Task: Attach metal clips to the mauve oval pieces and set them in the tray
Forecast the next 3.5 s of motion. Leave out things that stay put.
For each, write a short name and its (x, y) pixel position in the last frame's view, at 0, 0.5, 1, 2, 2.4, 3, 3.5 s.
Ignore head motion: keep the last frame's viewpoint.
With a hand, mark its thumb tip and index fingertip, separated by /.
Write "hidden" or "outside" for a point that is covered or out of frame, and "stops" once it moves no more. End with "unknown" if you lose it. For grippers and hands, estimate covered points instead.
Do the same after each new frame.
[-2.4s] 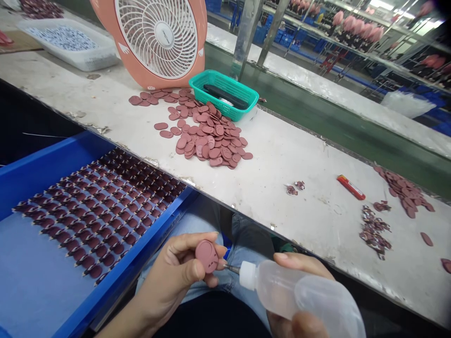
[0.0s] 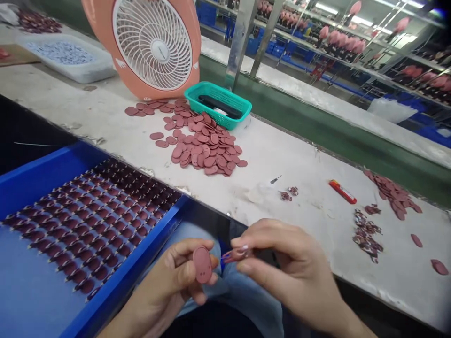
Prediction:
mauve oval piece: (202, 265) (203, 281) (202, 277) (202, 280) (203, 281) (198, 281) (193, 281)
metal clip: (237, 254) (216, 275) (214, 275) (212, 292) (210, 292) (204, 293) (199, 270)
left hand: (202, 263)/(209, 246) (203, 281)/(213, 264) (204, 275)/(214, 264) (202, 286)/(210, 270) (202, 282)/(212, 267) (199, 283)/(206, 272) (187, 267)/(204, 262)
right hand: (242, 264)/(238, 252) (217, 293)/(213, 282) (216, 294)/(211, 285) (214, 308)/(205, 297) (218, 303)/(204, 290) (205, 307)/(197, 301) (213, 284)/(204, 249)

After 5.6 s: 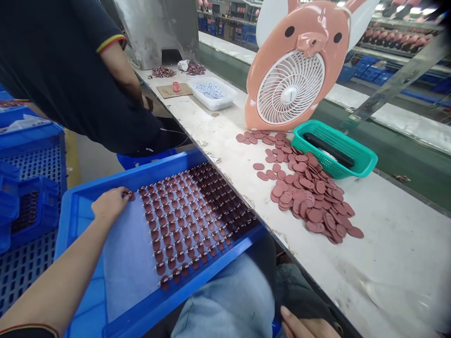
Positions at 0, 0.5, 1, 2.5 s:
clear plastic glue bottle: (391, 297) (391, 297) (391, 297) outside
mauve oval piece: (131, 196) (132, 196) (141, 201) (141, 201)
metal clip: (128, 193) (129, 193) (140, 197) (140, 197)
left hand: (136, 195)/(131, 192) (137, 194)/(132, 193) (201, 186)/(200, 177) outside

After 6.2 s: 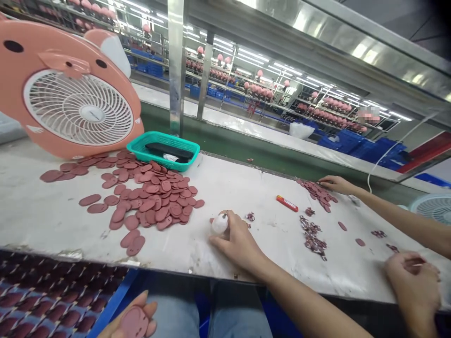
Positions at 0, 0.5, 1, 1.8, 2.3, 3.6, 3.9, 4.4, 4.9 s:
mauve oval piece: hidden hidden (147, 317) outside outside outside outside outside outside
metal clip: (250, 161) (258, 161) (261, 172) hidden hidden hidden hidden hidden hidden
right hand: (214, 243)/(215, 220) (255, 157)/(256, 155) (259, 171)/(258, 170) outside outside outside outside outside outside

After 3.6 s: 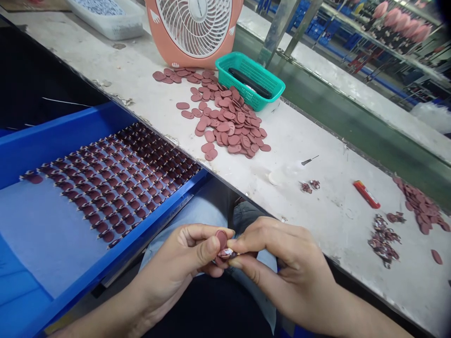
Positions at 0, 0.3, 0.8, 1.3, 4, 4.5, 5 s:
clear plastic glue bottle: (284, 173) (284, 173) (284, 173) (284, 173) (284, 173) (285, 193) (261, 234)
mauve oval piece: (221, 242) (220, 242) (220, 242) (219, 238) hidden (9, 184) (9, 184)
metal clip: (228, 253) (225, 252) (228, 250) (225, 247) hidden (4, 179) (4, 179)
mauve oval piece: (211, 155) (211, 155) (211, 155) (211, 155) (211, 155) (221, 187) (228, 257)
left hand: (232, 235)/(230, 256) (227, 236)/(231, 249) stops
right hand: (235, 257)/(229, 256) (234, 257)/(226, 255) (237, 258)/(228, 244) (231, 252)/(224, 243) (283, 191)/(320, 178) (266, 191)/(264, 193) (231, 251)/(242, 240)

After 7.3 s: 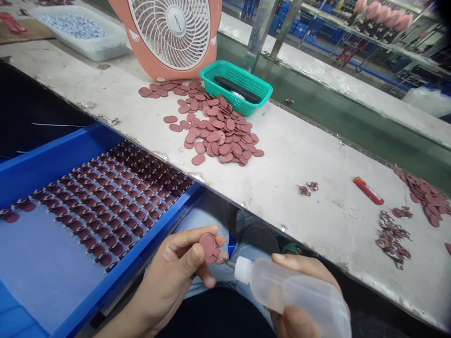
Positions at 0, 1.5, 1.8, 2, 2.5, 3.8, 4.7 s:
mauve oval piece: (209, 248) hidden hidden hidden (218, 227) (207, 262) (207, 281)
metal clip: (289, 100) (289, 100) (289, 100) (396, 52) (359, 147) (222, 254) (242, 300)

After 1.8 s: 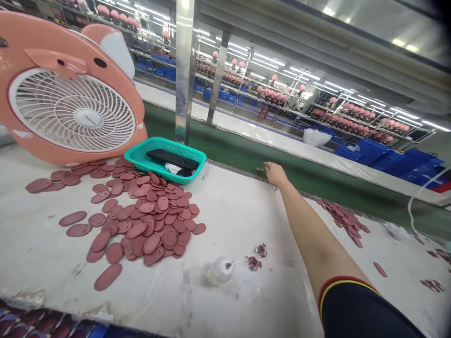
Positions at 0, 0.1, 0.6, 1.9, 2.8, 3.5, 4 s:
right hand: (259, 166)/(261, 164) (259, 166)/(261, 164) (263, 250)/(262, 244) unknown

